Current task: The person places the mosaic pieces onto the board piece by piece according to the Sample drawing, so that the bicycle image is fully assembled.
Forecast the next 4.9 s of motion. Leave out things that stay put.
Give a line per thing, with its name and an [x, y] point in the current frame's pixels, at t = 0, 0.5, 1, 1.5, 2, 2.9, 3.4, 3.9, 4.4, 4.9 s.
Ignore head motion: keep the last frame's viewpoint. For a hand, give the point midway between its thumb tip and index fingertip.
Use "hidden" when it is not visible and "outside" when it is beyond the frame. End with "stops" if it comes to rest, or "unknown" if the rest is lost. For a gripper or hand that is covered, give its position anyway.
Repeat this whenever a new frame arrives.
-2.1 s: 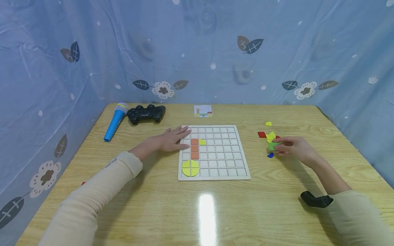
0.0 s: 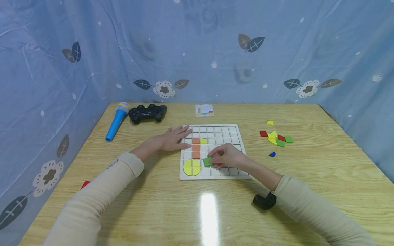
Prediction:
right hand: [210, 161] [208, 161] [208, 160] [208, 160] [208, 159] [222, 149] [254, 133] [283, 128] [299, 126] [298, 127]

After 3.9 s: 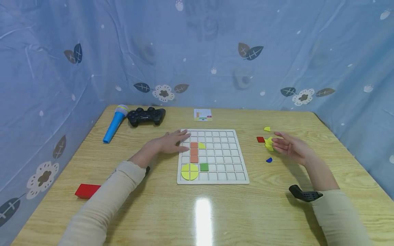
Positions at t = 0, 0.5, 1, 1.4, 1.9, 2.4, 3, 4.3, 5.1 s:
green square tile: [285, 146] [285, 146] [285, 146] [285, 146] [285, 146] [285, 146] [285, 145] [231, 159] [213, 166]
right hand: [279, 134] [295, 132] [294, 133] [288, 141] [286, 144] [286, 145] [285, 144] [234, 158] [214, 165]

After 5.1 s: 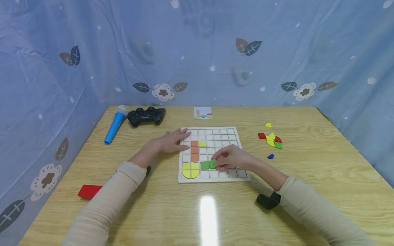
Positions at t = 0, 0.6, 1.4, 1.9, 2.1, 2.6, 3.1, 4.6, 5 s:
right hand: [215, 163] [214, 163] [215, 163] [215, 163] [221, 159] [262, 140] [282, 134] [282, 143] [278, 140]

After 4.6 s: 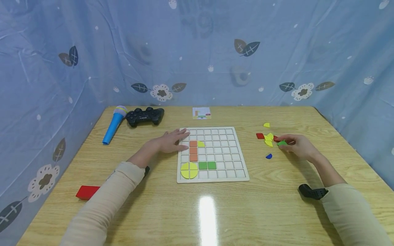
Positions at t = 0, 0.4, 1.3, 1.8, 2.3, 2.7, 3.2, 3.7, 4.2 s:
green square tile: [282, 143] [274, 143] [237, 157] [224, 164] [221, 165] stops
right hand: [280, 143] [276, 140] [240, 156] [226, 162] [223, 164] [228, 159] [254, 147] [272, 146] [270, 153]

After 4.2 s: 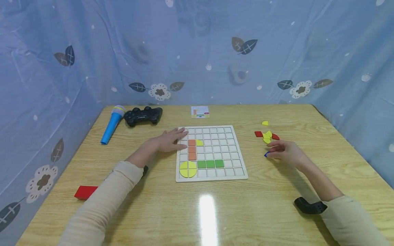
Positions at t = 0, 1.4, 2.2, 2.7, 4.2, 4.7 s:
blue semicircle tile: [267, 154] [264, 149] [238, 159] [220, 171] [211, 170] [211, 170]
right hand: [269, 151] [264, 151] [241, 159] [223, 170] [218, 162] [248, 145]

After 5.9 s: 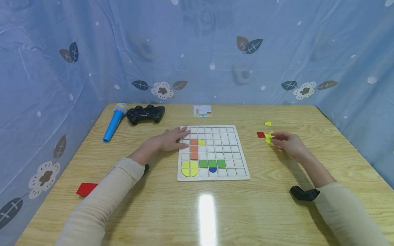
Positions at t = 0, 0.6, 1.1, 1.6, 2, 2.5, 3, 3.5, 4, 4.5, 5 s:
yellow quarter-circle tile: [269, 141] [268, 141] [264, 140] [249, 151] [240, 161] [235, 169] [234, 170] stops
right hand: [274, 137] [269, 140] [266, 141] [253, 151] [243, 161] [238, 168] [236, 170] stops

